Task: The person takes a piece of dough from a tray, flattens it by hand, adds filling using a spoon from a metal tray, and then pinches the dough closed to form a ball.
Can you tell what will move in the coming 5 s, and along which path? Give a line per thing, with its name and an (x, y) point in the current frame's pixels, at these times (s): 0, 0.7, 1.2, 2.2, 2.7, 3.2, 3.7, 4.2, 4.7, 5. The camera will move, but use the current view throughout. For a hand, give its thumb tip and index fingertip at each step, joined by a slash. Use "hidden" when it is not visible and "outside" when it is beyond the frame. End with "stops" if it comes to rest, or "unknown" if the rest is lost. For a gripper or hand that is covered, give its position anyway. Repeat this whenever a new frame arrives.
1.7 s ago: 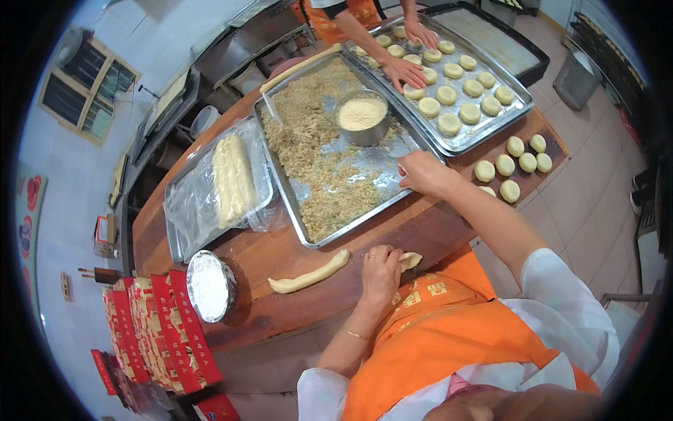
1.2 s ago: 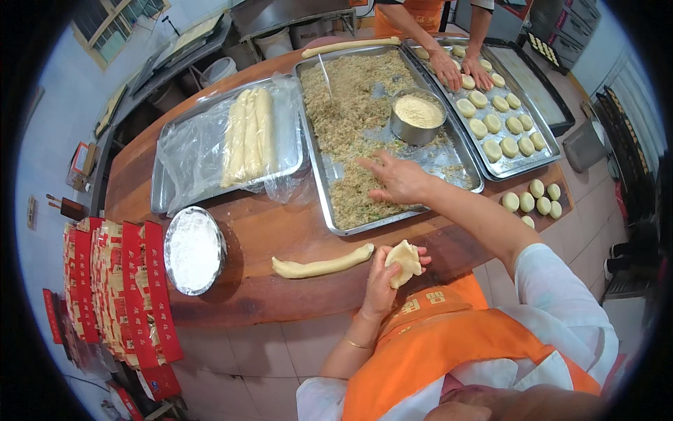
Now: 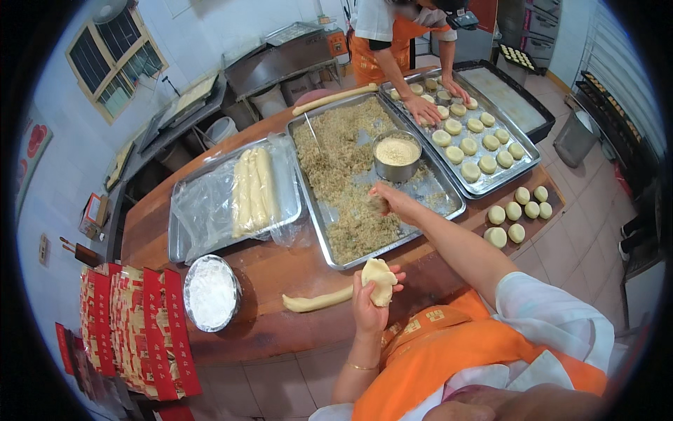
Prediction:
round dough wrapper / filled bun: (379, 281) (356, 252) (359, 226) (362, 225) (371, 228) (361, 219) (374, 219) (375, 228) (377, 236) (382, 231)
handful of crumbly filling: (376, 202) (379, 198) (360, 223) (370, 230) (365, 225) (361, 220) hidden hidden hidden hidden
left hand: (371, 279)/(376, 265) (355, 248)/(355, 237) (343, 219)/(354, 207) (343, 214)/(357, 205) (345, 211)/(361, 215) (349, 215)/(356, 205) (347, 211)/(360, 202) (352, 217)/(364, 209) (350, 222)/(362, 207) (364, 223)/(380, 207)
right hand: (373, 183)/(370, 199) (375, 179)/(378, 197) (369, 224)/(354, 208) (372, 227)/(368, 215) (370, 226)/(361, 211) (384, 194)/(380, 174) (375, 221)/(359, 200) (376, 235)/(355, 214) (377, 251)/(353, 223) (370, 244)/(361, 221)

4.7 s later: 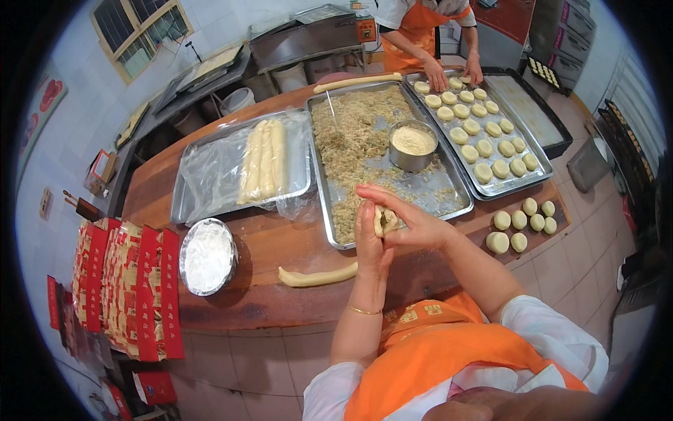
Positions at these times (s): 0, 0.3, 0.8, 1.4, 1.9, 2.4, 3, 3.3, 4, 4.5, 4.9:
round dough wrapper / filled bun: (384, 220) (389, 216) (404, 216) (410, 214) (409, 218) (409, 225) (412, 232) (410, 236) (416, 238) (398, 237) (417, 254)
left hand: (359, 201)/(372, 189) (372, 205)/(390, 193) (382, 207)/(398, 198) (389, 213)/(411, 199) (390, 224)/(406, 208) (402, 231)/(406, 207) (409, 231)/(403, 206) (400, 236)/(408, 215) (401, 241)/(403, 222) (373, 234)/(376, 212) (404, 257)/(410, 237)
right hand: (382, 234)/(362, 202) (376, 226)/(370, 202) (386, 212)/(376, 190) (409, 196)/(388, 208) (414, 198)/(386, 209) (423, 210)/(384, 215) (420, 219)/(385, 232) (423, 216)/(381, 230) (428, 224)/(385, 235) (417, 227)/(380, 233) (431, 247)/(389, 250)

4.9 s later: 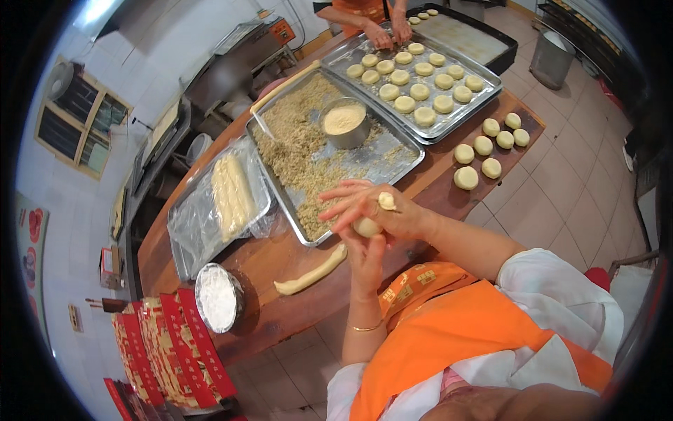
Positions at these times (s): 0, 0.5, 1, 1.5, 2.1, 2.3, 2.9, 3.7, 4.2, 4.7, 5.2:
round dough wrapper / filled bun: (368, 224) (361, 226) (345, 232) (365, 240) (379, 253) (375, 252) (375, 254) (365, 259) (380, 256) (386, 253) (387, 255)
small dough scrap: hidden (366, 209) (362, 212) hidden hidden hidden hidden hidden hidden hidden (412, 220)
left hand: (356, 232)/(363, 209) (341, 223)/(357, 206) (328, 236)/(340, 216) (353, 234)/(365, 218) (389, 253)/(380, 240) (387, 254)/(374, 238) (385, 260)/(369, 246) (346, 259)/(359, 244) (369, 255)/(377, 247) (356, 239)/(361, 229) (385, 226)/(374, 207)
right hand: (366, 215)/(337, 232) (345, 215)/(347, 207) (362, 219)/(361, 213) (381, 233)/(366, 235) (411, 228)/(401, 220) (397, 241)/(390, 229) (381, 249)/(374, 243) (381, 254)/(372, 251) (390, 257)/(385, 253) (391, 238)/(385, 234) (419, 207)/(414, 203)

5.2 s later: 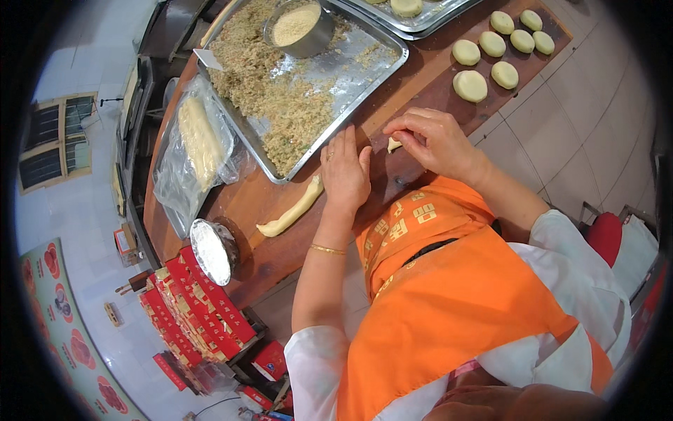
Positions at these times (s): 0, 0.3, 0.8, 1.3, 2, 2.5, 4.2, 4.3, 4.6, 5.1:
round dough wrapper / filled bun: (364, 191) (366, 190) (358, 187) (367, 190) (362, 188) (339, 183) (299, 240) (297, 240) (295, 242) (318, 241)
left hand: (366, 148)/(350, 125) (367, 155)/(351, 127) (363, 154)/(349, 129) (375, 154)/(354, 124) (371, 154)/(351, 128) (336, 178)/(342, 158) (336, 217)/(332, 192) (337, 217)/(332, 192) (331, 216)/(332, 179) (345, 214)/(355, 183)
right hand: (398, 133)/(391, 128) (404, 128)/(401, 124) (419, 132)/(415, 127) (412, 141)/(408, 137) (415, 137)/(411, 134) (393, 159)/(388, 151) (364, 206)/(350, 209) (361, 206)/(349, 210) (363, 223)/(342, 199) (360, 223)/(326, 191)

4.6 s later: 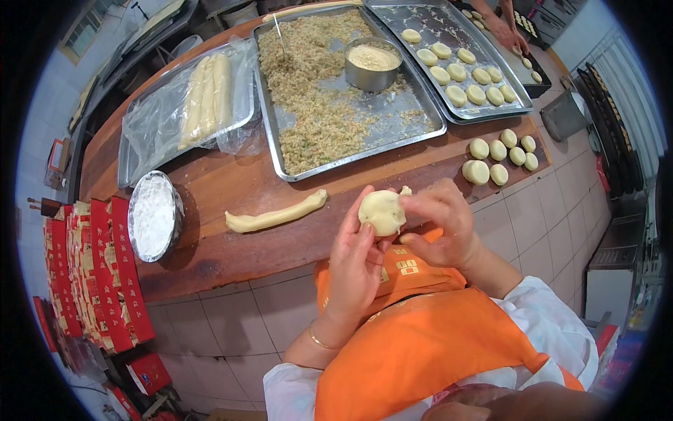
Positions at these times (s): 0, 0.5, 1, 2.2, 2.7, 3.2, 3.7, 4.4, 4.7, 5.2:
round dough wrapper / filled bun: (382, 213) (396, 224) (392, 224) (350, 220) (396, 202) (519, 171) (530, 159) (541, 144) stops
long dough rope: (279, 216) (279, 216) (279, 216) (279, 216) (279, 216) (279, 216) (279, 216) (277, 222) (266, 226) (272, 226)
left hand: (367, 220)/(369, 190) (374, 225)/(386, 203) (384, 215)/(391, 203) (358, 229)/(349, 200) (398, 217)/(390, 183) (385, 212)/(386, 189) (370, 214)/(370, 193) (288, 229)/(283, 212) (300, 227)/(298, 215) (311, 220)/(306, 212)
right hand: (401, 234)/(408, 200) (390, 236)/(374, 195) (426, 182)/(388, 170) (402, 198)/(393, 195) (383, 205)/(376, 187) (519, 166)/(521, 157) (526, 138)/(530, 133) (359, 202)/(354, 192) (306, 226)/(299, 216) (319, 223)/(321, 222)

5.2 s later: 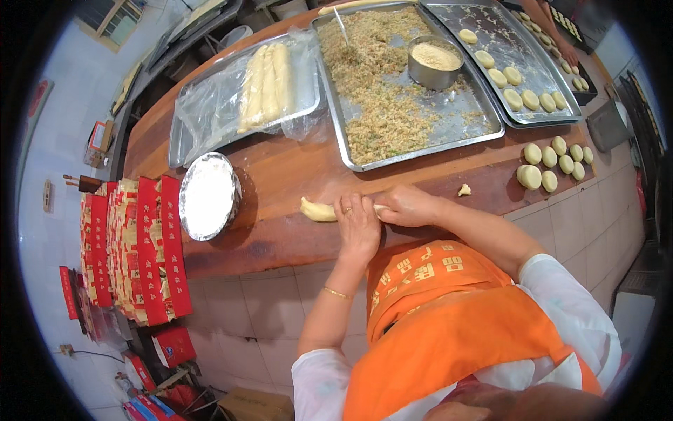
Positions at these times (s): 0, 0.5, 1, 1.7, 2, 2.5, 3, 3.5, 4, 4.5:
short dough piece / wrapper: hidden (475, 179) (436, 211) (431, 210) (436, 216) (426, 214) (432, 210) (428, 213) (409, 211) (395, 212)
small dough scrap: (464, 191) (464, 190) (413, 199) hidden hidden hidden hidden hidden hidden hidden
handful of crumbly filling: hidden hidden hidden hidden hidden hidden hidden hidden (380, 121) (401, 102)
left hand: (371, 210)/(368, 202) (454, 203)/(456, 185) (405, 208)/(406, 200) (421, 216)/(422, 207) (440, 183)/(440, 161) (451, 182)/(453, 156) (431, 187)/(433, 165) (425, 215)/(425, 205) (409, 209)/(414, 193) (400, 211)/(404, 193)
right hand: (382, 213)/(383, 212) (474, 185)/(471, 167) (447, 214)/(449, 201) (453, 214)/(455, 197) (477, 196)/(478, 181) (505, 181)/(505, 171) (489, 193)/(486, 186) (418, 137)/(420, 127) (381, 132)/(372, 118) (395, 81)/(390, 95)

